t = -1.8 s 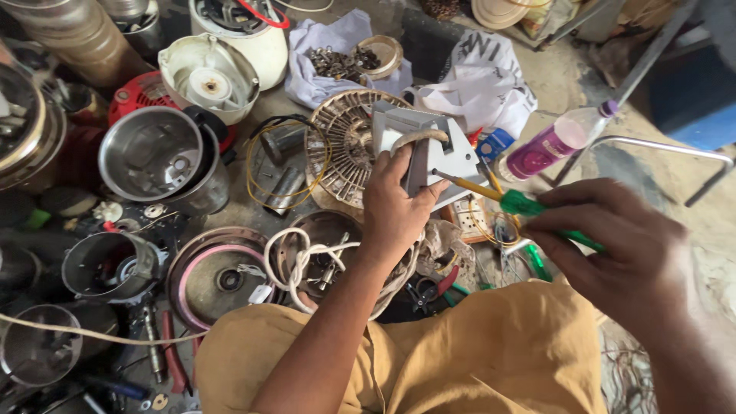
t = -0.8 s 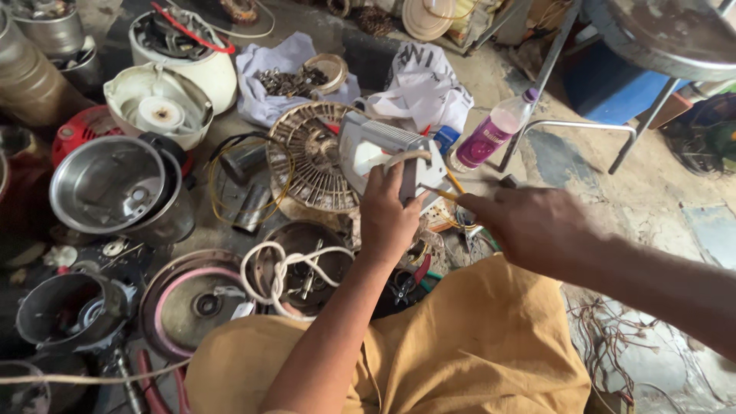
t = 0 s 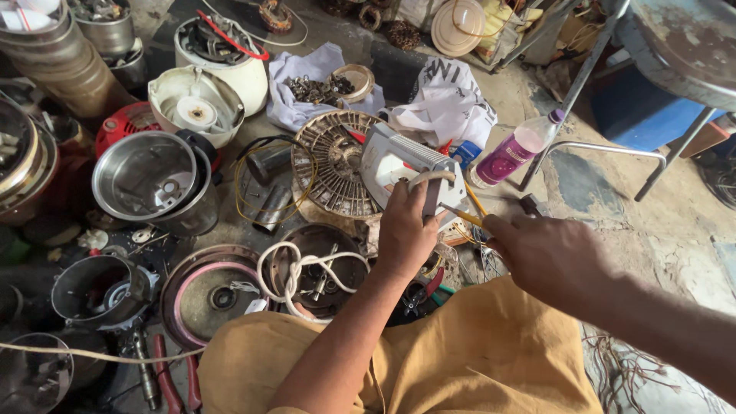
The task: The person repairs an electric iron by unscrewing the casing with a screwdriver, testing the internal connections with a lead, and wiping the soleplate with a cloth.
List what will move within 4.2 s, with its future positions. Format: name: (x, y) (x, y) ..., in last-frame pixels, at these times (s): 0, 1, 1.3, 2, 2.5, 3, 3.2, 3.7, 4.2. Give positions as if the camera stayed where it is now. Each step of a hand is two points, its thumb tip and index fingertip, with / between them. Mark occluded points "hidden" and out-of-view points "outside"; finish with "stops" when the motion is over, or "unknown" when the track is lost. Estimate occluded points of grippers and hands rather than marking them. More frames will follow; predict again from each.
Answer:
green-handled screwdriver with yellow shaft: (485, 227) (501, 239) (484, 229) (490, 230) (479, 227) (487, 233) (482, 223) (507, 220) (509, 210)
right hand: (492, 245)/(488, 226) (484, 227)/(480, 232) (489, 238)/(490, 233) (487, 246)/(486, 222) (481, 240)/(465, 209) (474, 246)/(463, 212) (492, 244)/(480, 218) (510, 234)/(501, 209) (520, 229)/(497, 207)

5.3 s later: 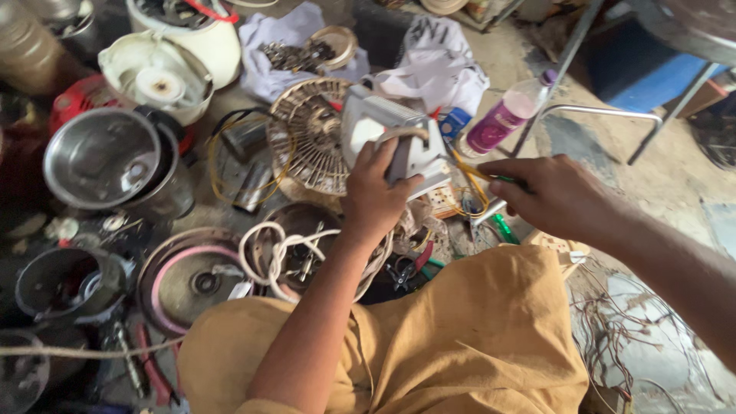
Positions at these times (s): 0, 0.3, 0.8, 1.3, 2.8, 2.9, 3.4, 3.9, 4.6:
white and grey electric iron: (394, 138) (396, 137) (399, 139) (394, 135) (359, 109) (357, 111) (344, 141) (339, 141) (324, 151)
green-handled screwdriver with yellow shaft: (501, 177) (488, 166) (502, 181) (504, 183) (481, 158) (486, 172) (453, 190) (423, 198) (429, 180)
left hand: (421, 178)/(398, 133) (422, 178)/(398, 133) (421, 179)/(403, 133) (419, 180)/(400, 135) (383, 164)/(373, 123) (378, 169)/(375, 126) (366, 185)/(346, 152) (363, 194)/(348, 178) (345, 144)/(321, 137)
right hand: (499, 189)/(482, 164) (503, 191)/(477, 161) (499, 189)/(484, 167) (492, 181)/(478, 165) (481, 187)/(481, 169) (475, 184)/(479, 169) (444, 213)/(437, 186) (412, 214)/(407, 194) (420, 203)/(414, 185)

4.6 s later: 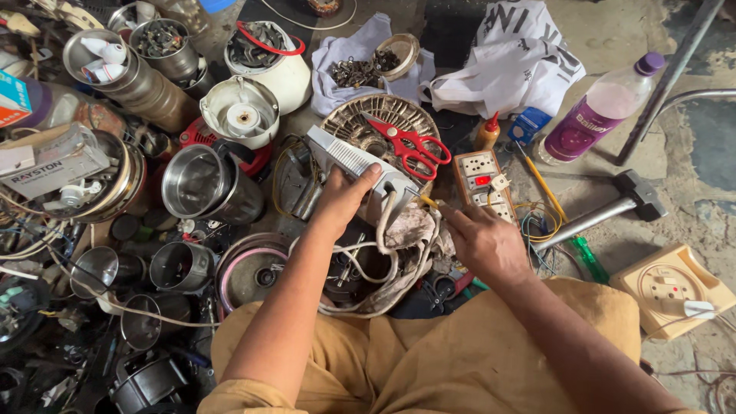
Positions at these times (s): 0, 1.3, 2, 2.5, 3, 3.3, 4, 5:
white and grey electric iron: (361, 173) (364, 172) (362, 164) (389, 180) (426, 181) (420, 184) (378, 187) (337, 137)
green-handled screwdriver with yellow shaft: (443, 210) (427, 243) (435, 249) (474, 268) stops
left hand: (375, 168)/(365, 158) (379, 166)/(366, 157) (366, 155)/(366, 150) (350, 227)/(362, 201) (390, 216)/(385, 195) (389, 219)/(388, 207) (370, 213)/(364, 186) (333, 113)/(325, 107)
right hand: (450, 228)/(444, 209) (425, 252)/(423, 234) (427, 256)/(429, 247) (485, 159)/(445, 140) (422, 219)/(444, 161) (419, 219)/(446, 159) (441, 224)/(440, 143) (421, 258)/(418, 251)

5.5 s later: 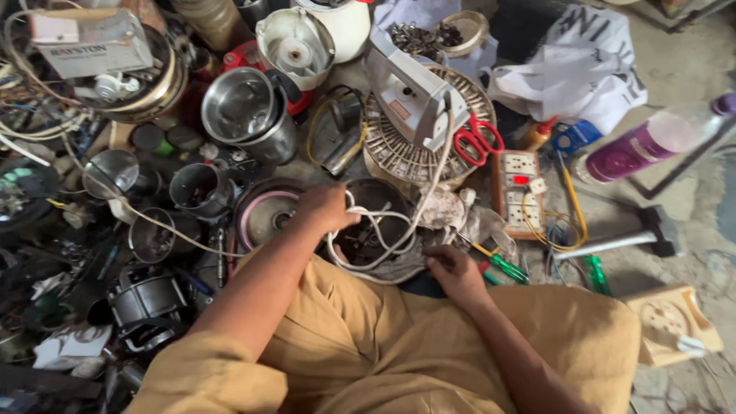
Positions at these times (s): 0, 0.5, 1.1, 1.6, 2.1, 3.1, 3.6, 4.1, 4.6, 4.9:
white power cord with plug: (370, 228) (363, 227) (409, 221) (359, 192) (368, 200) (367, 210) stops
test lead with two black probes and yellow wire: (337, 94) (337, 94) (337, 94) (337, 94) (337, 94) (337, 94) (337, 94) (337, 94) (356, 87) (346, 150)
left hand: (356, 216)/(341, 195) (425, 255)/(422, 257) (409, 223)/(407, 214) (340, 166)/(348, 159) (372, 155)/(365, 153) (379, 155)/(383, 154) (377, 157)/(383, 143) (329, 107)/(333, 98) (389, 114)/(385, 110) (347, 158)/(352, 152)
right hand: (431, 261)/(427, 252) (463, 259)/(460, 248) (478, 202)/(482, 183) (382, 176)/(388, 150) (406, 204)/(412, 186) (438, 213)/(444, 203) (471, 245)/(471, 239) (518, 280)/(515, 273) (500, 284)/(498, 277) (412, 206)/(423, 182)

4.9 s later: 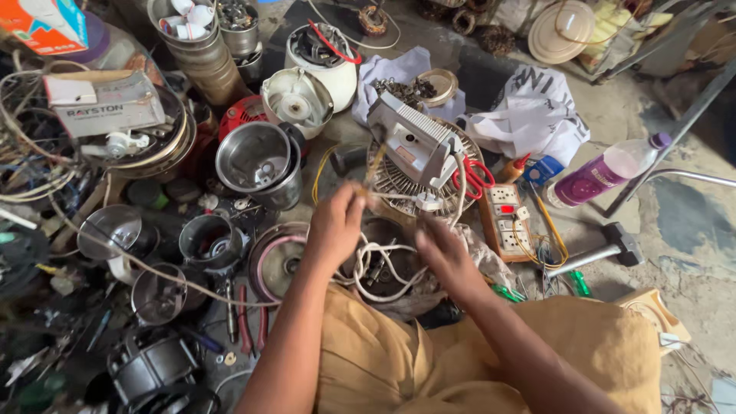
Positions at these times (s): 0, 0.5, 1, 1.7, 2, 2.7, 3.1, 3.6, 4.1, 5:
test lead with two black probes and yellow wire: (366, 193) (364, 169) (344, 171) (327, 172) (350, 185) (402, 213) (404, 191) (408, 201) stops
left hand: (359, 201)/(362, 196) (348, 193)/(358, 194) (338, 193)/(344, 197) (322, 193)/(322, 198) (335, 203)/(335, 200) (382, 217)/(382, 212) (377, 164)/(375, 161) (393, 183)/(386, 178) (387, 178)/(381, 174) (385, 178)/(379, 176)
right hand: (422, 239)/(425, 217) (391, 239)/(388, 228) (509, 225)/(519, 209) (515, 229)/(524, 234) (497, 226)/(507, 224) (425, 230)/(416, 231) (440, 241)/(437, 229) (443, 246)/(445, 235) (451, 248)/(452, 239) (457, 242)/(457, 233)

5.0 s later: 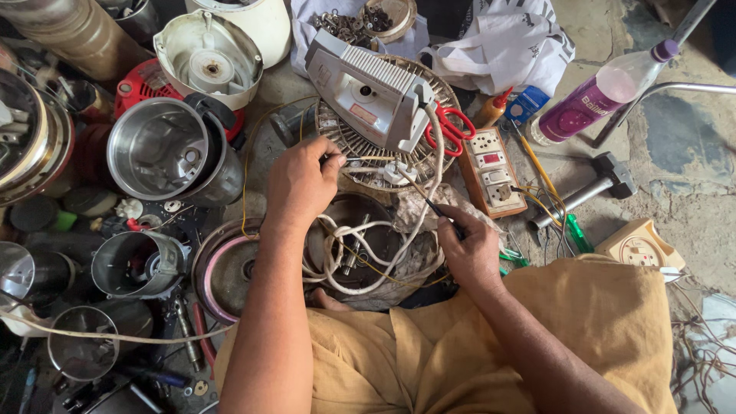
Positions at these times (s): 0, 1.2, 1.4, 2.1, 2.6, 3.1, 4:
test lead with two black probes and yellow wire: (384, 182) (350, 176) (352, 175) (370, 184) stops
left hand: (343, 156)/(335, 153) (310, 145)/(297, 149) stops
right hand: (443, 222)/(442, 209) (399, 206)/(398, 187) (400, 202)/(401, 182) (448, 239)/(445, 214) (444, 239)/(442, 214) (443, 240)/(441, 215) (437, 242)/(430, 220)

